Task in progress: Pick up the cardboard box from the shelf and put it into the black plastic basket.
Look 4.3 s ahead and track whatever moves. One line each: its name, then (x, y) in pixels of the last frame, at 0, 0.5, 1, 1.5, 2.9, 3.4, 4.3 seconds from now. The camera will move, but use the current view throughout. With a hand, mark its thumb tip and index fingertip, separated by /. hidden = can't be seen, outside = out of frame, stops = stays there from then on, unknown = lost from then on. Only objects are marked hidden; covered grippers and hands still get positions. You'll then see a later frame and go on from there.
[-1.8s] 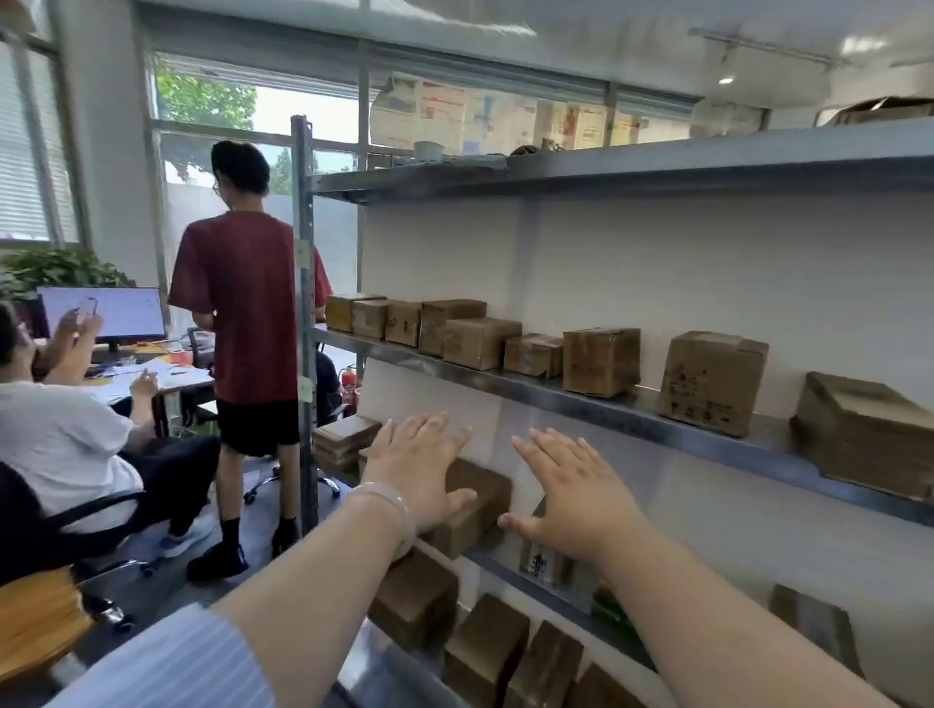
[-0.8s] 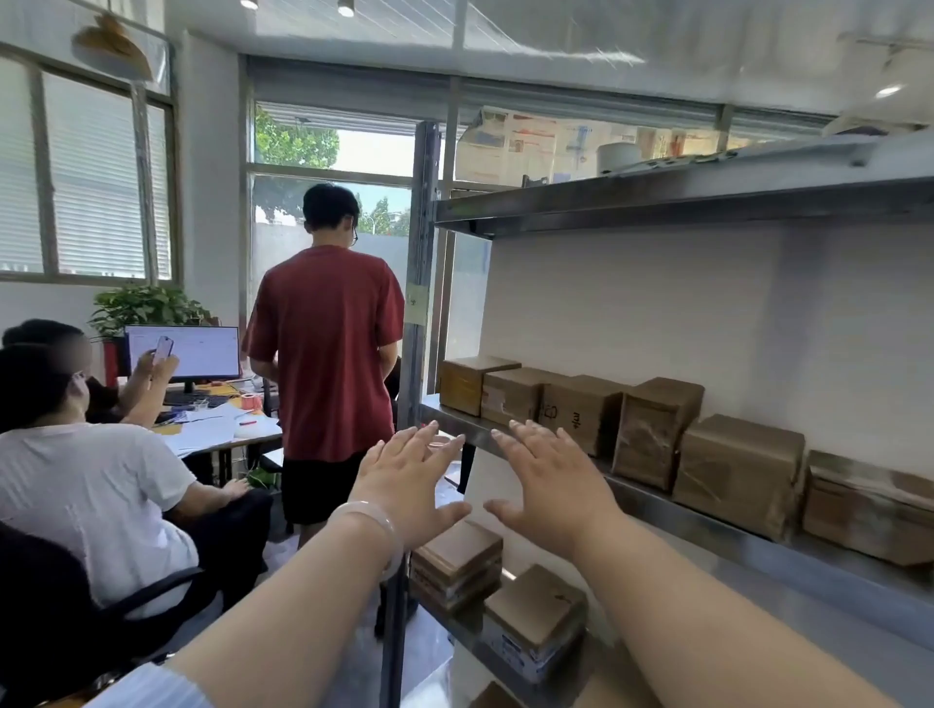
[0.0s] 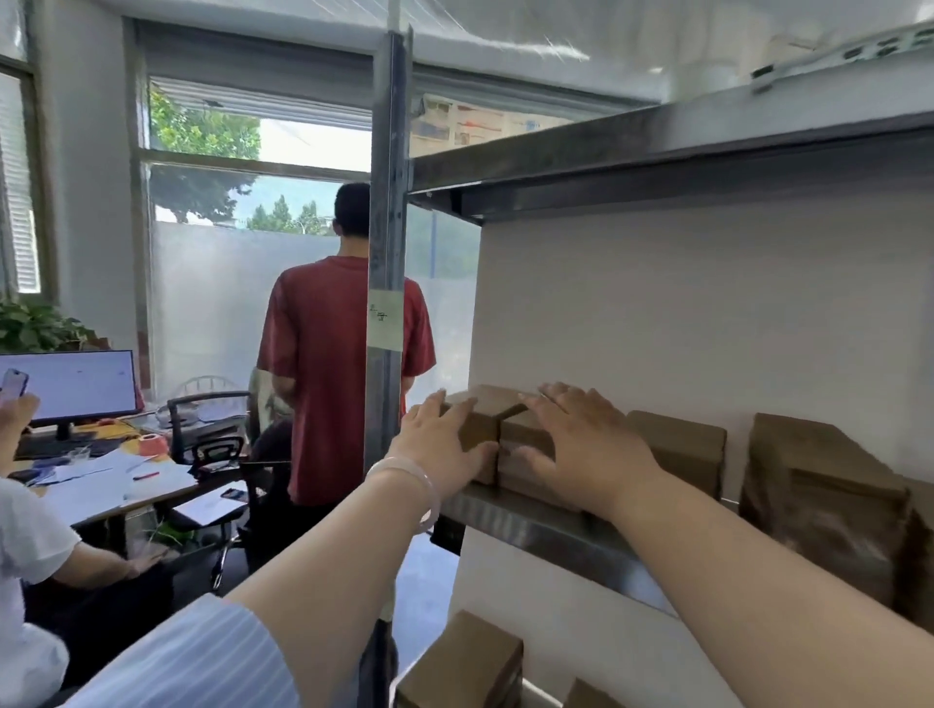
small yellowish cardboard box with blue note: (486, 423) (483, 431) (480, 400) (482, 353) (551, 347) outside hidden
left hand: (491, 440)/(471, 391) (486, 411)/(477, 396) (474, 405)/(469, 376) (464, 359)/(461, 344) (504, 367)/(505, 323) outside unknown
right hand: (516, 439)/(520, 384) (494, 416)/(514, 380) (492, 413)/(522, 381) (495, 367)/(507, 334) (557, 384)/(580, 322) outside unknown

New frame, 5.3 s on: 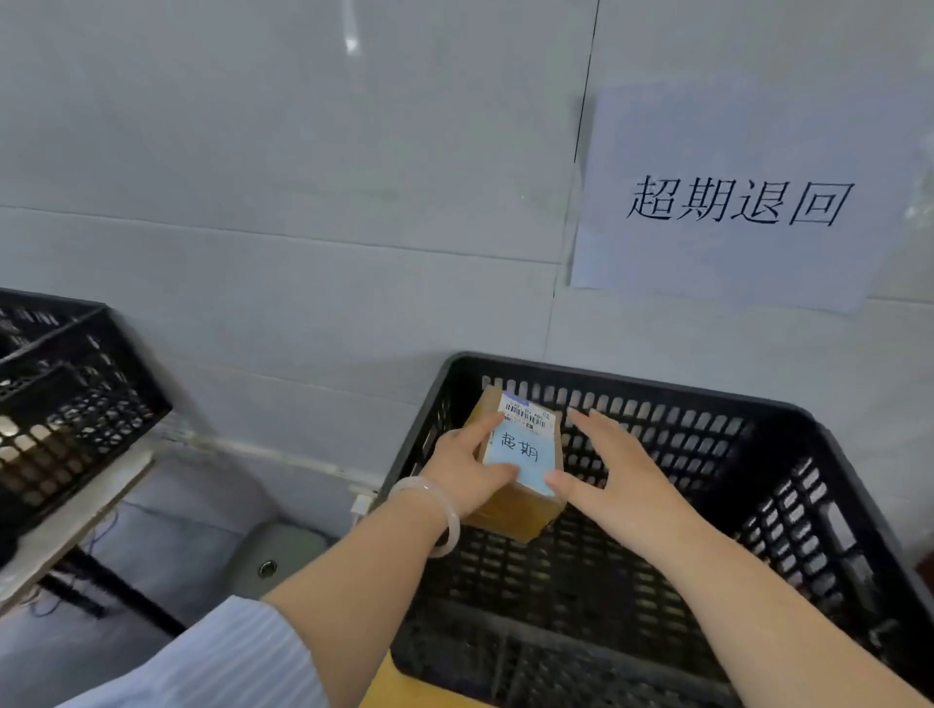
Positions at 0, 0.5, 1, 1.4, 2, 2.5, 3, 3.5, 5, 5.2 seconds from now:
small yellowish cardboard box with blue note: (512, 464) (518, 486) (510, 498) (492, 479) (437, 578) hidden hidden hidden hidden hidden
left hand: (515, 465)/(499, 407) (500, 488)/(497, 441) (505, 519)/(493, 457) (504, 515)/(490, 453) (279, 537)/(244, 426) unknown
right hand: (542, 473)/(568, 401) (527, 477)/(538, 437) (522, 519)/(540, 480) (504, 505)/(509, 472) (289, 545)/(285, 405) unknown

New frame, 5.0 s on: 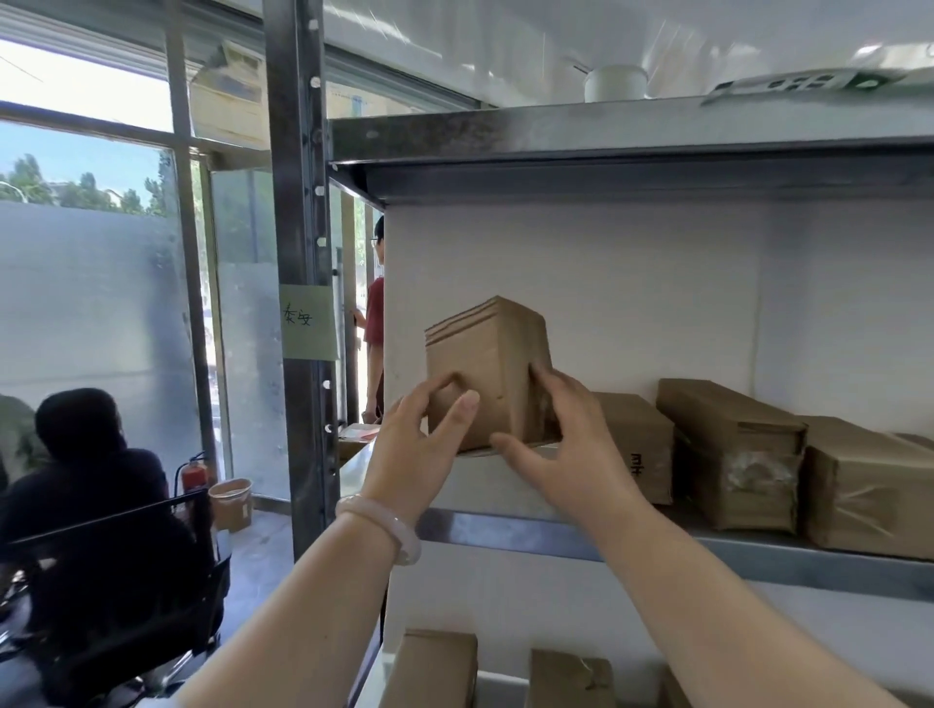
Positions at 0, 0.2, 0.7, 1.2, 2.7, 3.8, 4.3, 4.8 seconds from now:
flat cardboard box with white label: (489, 374) (476, 380) (481, 398) (466, 423) (453, 443) stops
cardboard box with green note: (635, 445) (635, 445) (635, 445) (635, 445) (619, 444) (603, 392) stops
left hand: (476, 398)/(460, 367) (494, 406)/(436, 368) (432, 413)/(426, 394) (444, 398)/(433, 402) (601, 423)/(574, 400) (588, 423)/(575, 375) (596, 398)/(559, 367) (568, 404)/(563, 392)
right hand: (493, 432)/(532, 358) (479, 457)/(506, 369) (503, 426)/(499, 389) (473, 455)/(453, 410) (636, 415)/(637, 368) (627, 382)/(642, 385) (598, 411)/(642, 362) (676, 395)/(674, 377)

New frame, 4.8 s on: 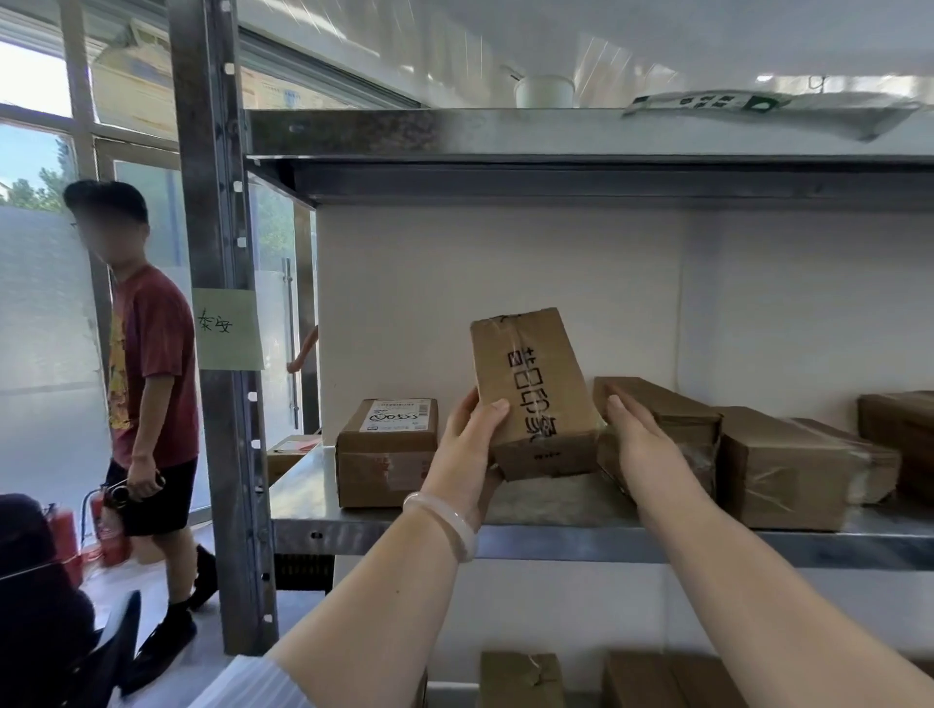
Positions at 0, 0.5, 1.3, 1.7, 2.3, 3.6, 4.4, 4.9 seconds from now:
cardboard box with green note: (534, 393) (549, 387) (572, 386) outside hidden hidden hidden hidden
left hand: (506, 407)/(503, 394) (517, 396)/(504, 374) (556, 427)/(536, 360) outside unknown
right hand: (607, 393)/(605, 376) (586, 409)/(615, 368) (613, 430)/(651, 372) outside unknown

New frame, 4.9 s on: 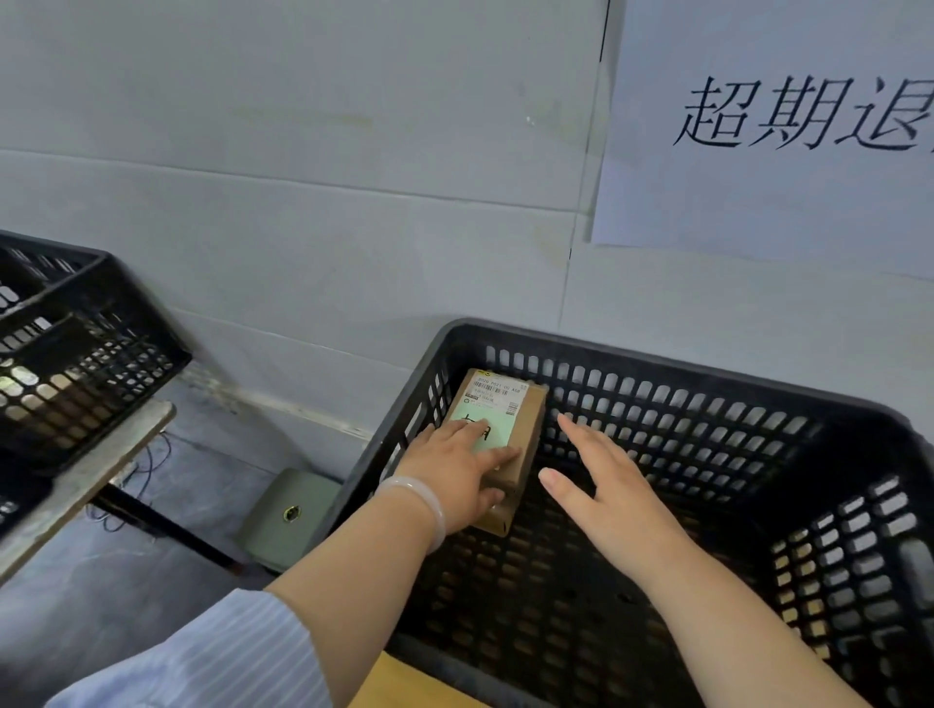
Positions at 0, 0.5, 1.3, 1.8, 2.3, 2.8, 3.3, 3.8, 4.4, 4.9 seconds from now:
cardboard box with green note: (492, 429) (461, 466) hidden hidden hidden hidden hidden hidden hidden hidden
left hand: (502, 486)/(518, 435) (306, 554)/(270, 455) unknown
right hand: (542, 469)/(560, 406) (337, 598)/(344, 442) unknown

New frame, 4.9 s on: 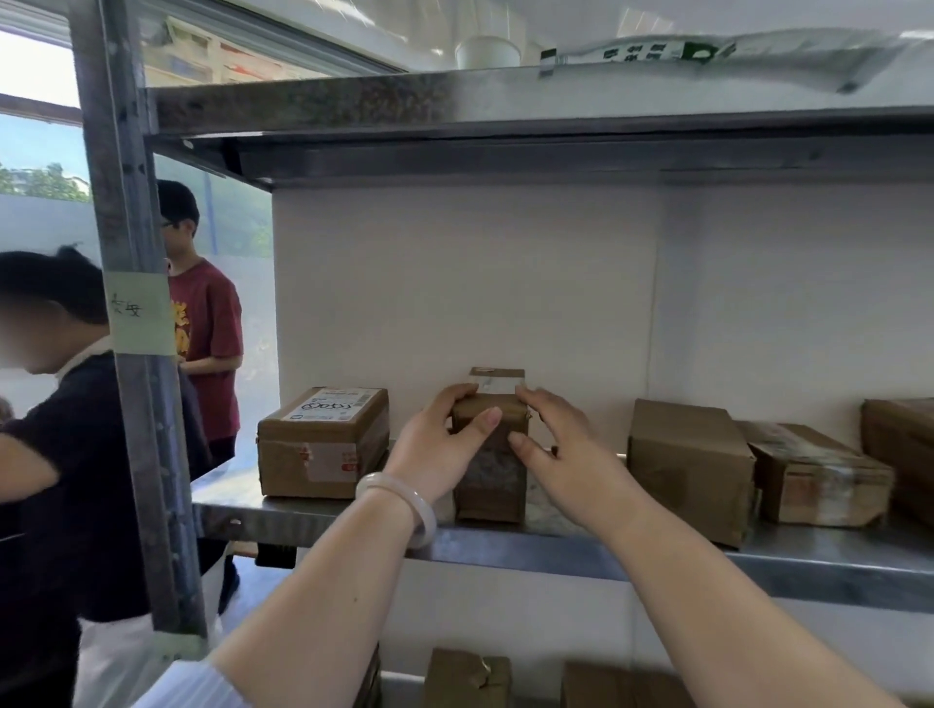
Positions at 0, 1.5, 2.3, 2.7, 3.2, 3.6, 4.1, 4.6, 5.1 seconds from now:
brown cardboard box with blue note: (690, 467) (666, 408) (696, 422) (691, 396) (290, 480) outside hidden hidden hidden
left hand: (495, 407)/(479, 383) (699, 428)/(634, 399) (725, 472)/(644, 426) (693, 466)/(704, 407) (175, 646)/(167, 541) unknown
right hand: (510, 432)/(514, 384) (738, 449)/(740, 392) (810, 496)/(790, 431) (771, 500)/(819, 403) (335, 604)/(360, 484) outside unknown

